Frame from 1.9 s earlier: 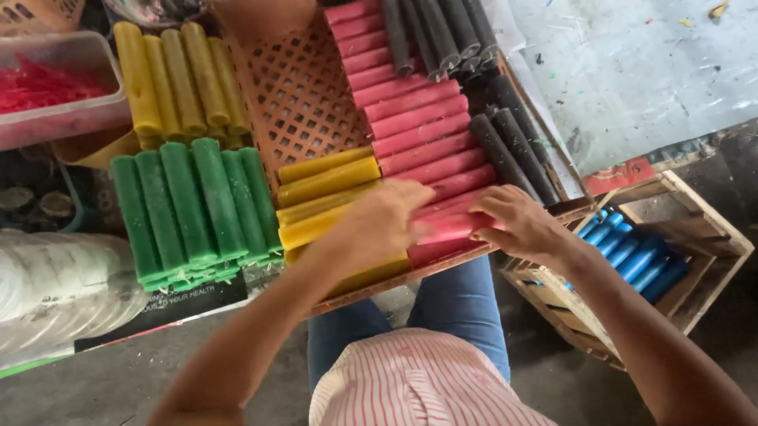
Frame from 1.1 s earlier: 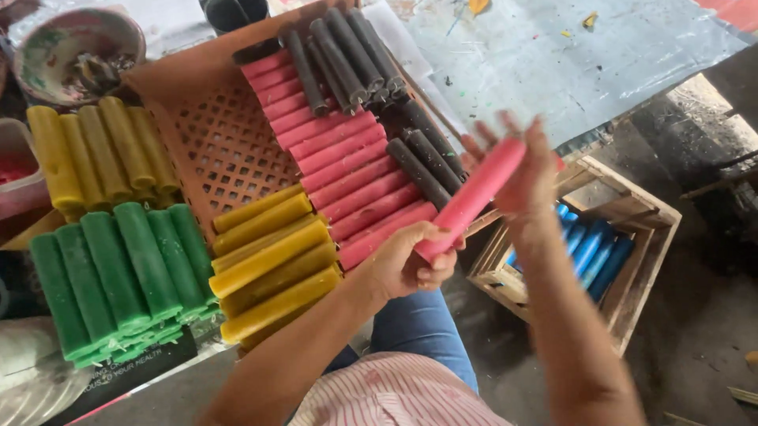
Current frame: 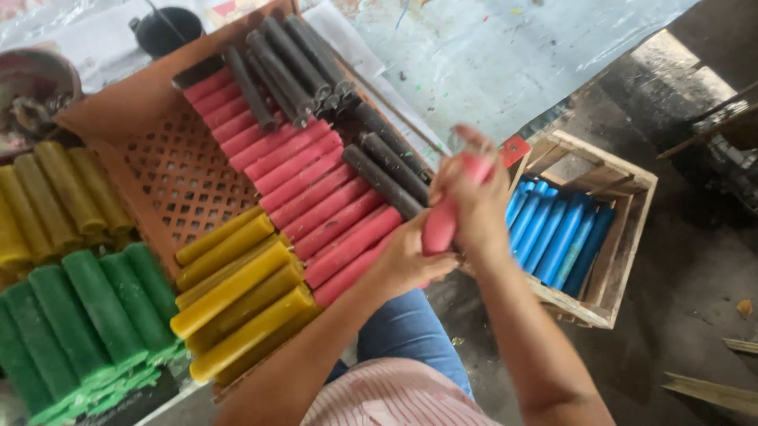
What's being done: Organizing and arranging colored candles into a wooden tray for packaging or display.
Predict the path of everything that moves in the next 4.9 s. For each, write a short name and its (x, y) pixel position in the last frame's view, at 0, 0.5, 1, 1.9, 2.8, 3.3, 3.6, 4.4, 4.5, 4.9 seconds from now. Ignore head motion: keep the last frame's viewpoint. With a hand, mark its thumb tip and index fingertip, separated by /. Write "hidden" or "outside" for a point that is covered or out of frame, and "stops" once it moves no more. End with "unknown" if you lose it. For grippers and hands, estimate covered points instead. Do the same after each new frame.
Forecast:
pink candle: (456, 204) (440, 189) (178, 186) (181, 220) stops
pink candle: hidden hidden (351, 244) (351, 244) (350, 243) (337, 218) (364, 213) (374, 176) (369, 176) (202, 206)
left hand: (457, 262)/(453, 233) (449, 208)/(438, 172) (175, 218)/(181, 182) (251, 198)/(248, 194) (351, 226)/(353, 223) (327, 207)/(341, 204) (359, 208)/(373, 218) (367, 222)/(350, 181) (358, 224)/(342, 186) (191, 223)/(185, 200)
right hand: (449, 167)/(460, 133) (488, 115)/(450, 120) (415, 165)/(405, 160) (398, 204)/(391, 191) (389, 227)/(377, 214) (370, 185)/(366, 165) (404, 122)/(393, 117) (394, 115)/(398, 88) (391, 119)/(392, 89) (442, 166)/(432, 155)

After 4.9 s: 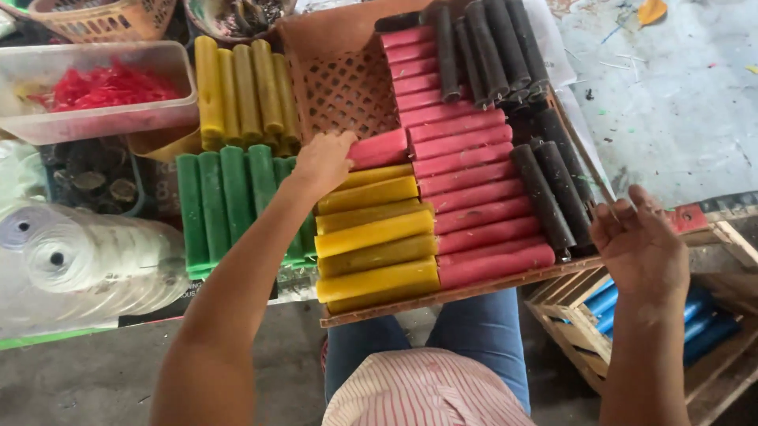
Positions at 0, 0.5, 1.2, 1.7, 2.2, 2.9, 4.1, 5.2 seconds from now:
pink candle: (367, 150) (354, 142) (355, 143) (345, 85) (355, 134) (374, 140) (369, 144) (369, 144)
pink candle: (496, 266) (496, 266) (496, 266) (496, 266) (496, 266) (496, 266) (497, 220) (580, 208)
left hand: (353, 161)/(355, 139) (345, 143)/(351, 137) (357, 135)/(363, 133) (352, 91)/(340, 84) (355, 128)/(358, 134) (380, 151)/(365, 135) (478, 254)/(478, 233) (548, 252)/(536, 262)
right hand: (642, 209)/(635, 194) (624, 212)/(616, 200) (582, 223)/(571, 211) (578, 221)/(565, 210) (592, 221)/(584, 209) (536, 238)/(524, 227) (489, 228)/(493, 211) (657, 129)/(637, 133)

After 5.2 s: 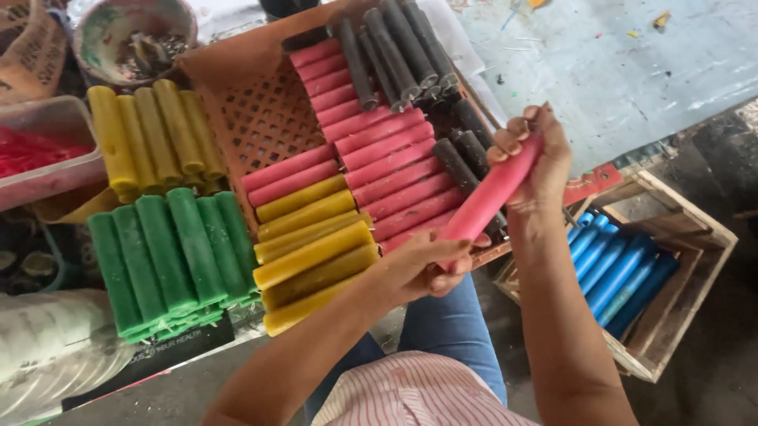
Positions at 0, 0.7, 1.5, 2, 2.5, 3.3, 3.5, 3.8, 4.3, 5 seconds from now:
pink candle: (490, 195) (317, 49) (285, 156) (280, 154) (284, 147) stops
pink candle: (432, 256) (432, 256) (432, 256) (432, 256) (432, 256) (432, 256) (427, 259) (439, 212) (456, 199) (483, 154)
left hand: (470, 243)/(464, 254) (321, 94)/(307, 58) (303, 149)/(301, 143) (332, 148)/(328, 130) (418, 215)/(422, 209) (402, 225)/(408, 217) (403, 220)/(404, 217) (436, 241)/(434, 205) (444, 247)/(455, 230) (452, 198)/(441, 143)
right hand: (546, 108)/(530, 114) (453, 165)/(447, 147) (501, 198)/(492, 187) (454, 219)/(453, 215) (405, 278)/(401, 261) (452, 259)/(448, 252) (459, 246)/(444, 234) (464, 202)/(458, 190) (475, 152)/(476, 123) (534, 96)/(504, 99)

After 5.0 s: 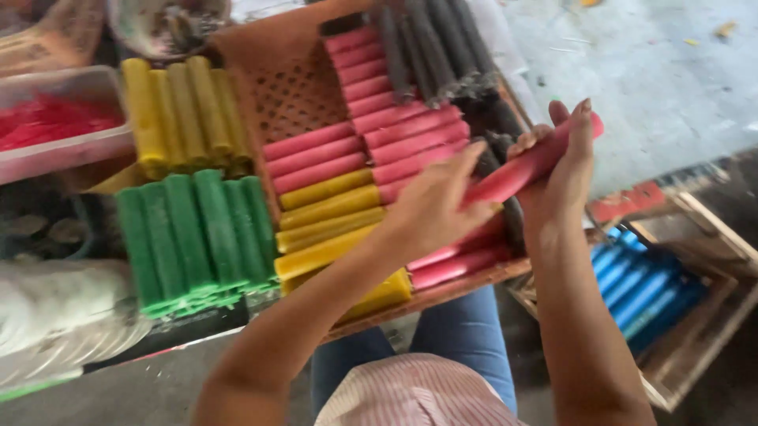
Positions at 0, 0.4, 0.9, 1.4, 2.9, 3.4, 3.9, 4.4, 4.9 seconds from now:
pink candle: (527, 166) (300, 98) (303, 114) (309, 112) (311, 118) stops
pink candle: hidden (455, 237) (455, 237) (455, 237) (456, 192) (497, 201) (498, 203) (317, 76) (296, 98)
left hand: (485, 207)/(480, 148) (286, 112)/(295, 100) (293, 121)/(297, 110) (322, 123)/(314, 106) (450, 228)/(442, 206) (469, 263)/(486, 227) (480, 265)/(481, 230) (318, 112)/(315, 80) (299, 99)/(306, 97)
right hand: (590, 107)/(553, 106) (527, 129)/(533, 102) (524, 176)/(521, 162) (512, 185)/(506, 173) (475, 194)/(467, 161) (543, 134)/(531, 114) (524, 130)/(518, 117) (566, 146)/(564, 129) (536, 193)/(533, 179)

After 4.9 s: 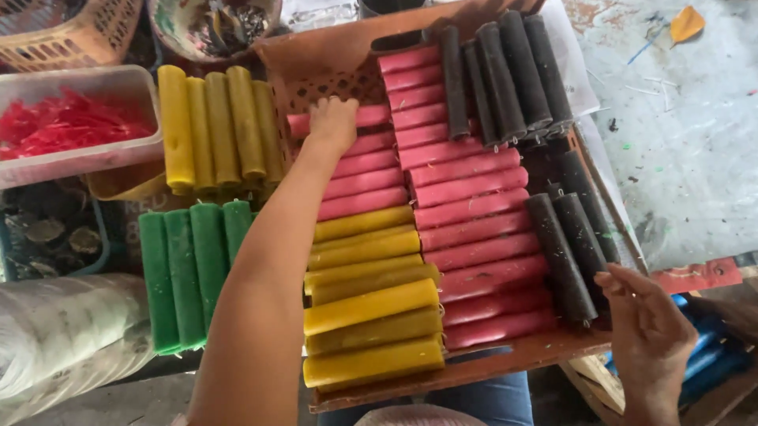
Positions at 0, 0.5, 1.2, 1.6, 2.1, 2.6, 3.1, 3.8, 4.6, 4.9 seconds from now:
pink candle: (339, 120) (342, 129) stops
pink candle: (493, 277) (493, 277) (502, 264) (503, 275) (533, 294) (541, 347) (558, 320) (567, 329) (567, 332) (560, 340)
left hand: (342, 119)/(349, 116) (377, 125)/(361, 98) (471, 267)/(472, 264) (498, 291)/(482, 257) (457, 268)/(464, 282) (526, 350)/(543, 370) (553, 375)/(530, 317) (557, 371)/(551, 333) (562, 359)/(559, 334) (547, 339)/(553, 352)
right hand: (614, 286)/(613, 268) (593, 284)/(585, 272) (638, 335)/(636, 319) (618, 334)/(619, 317) (467, 376)/(453, 309) (601, 260)/(614, 235) (632, 272)/(597, 249) (631, 272)/(596, 251) (637, 271)/(594, 258) (631, 273)/(600, 255)

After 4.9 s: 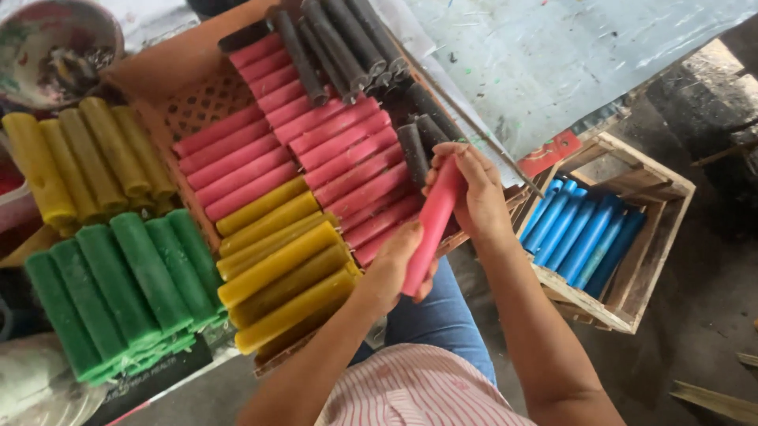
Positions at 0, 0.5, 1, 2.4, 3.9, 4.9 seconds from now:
pink candle: (432, 225) (441, 227) (248, 124) (412, 204) (199, 103) (208, 113)
left hand: (419, 226)/(434, 238) (447, 255)/(439, 216) (260, 149)/(275, 132) (401, 213)/(414, 202) (216, 111)/(220, 90) (357, 191)/(356, 186)
right hand: (458, 150)/(437, 148) (466, 147)/(456, 153) (452, 171)/(445, 160) (449, 131)/(421, 125) (450, 167)/(446, 159) (407, 196)/(426, 141)

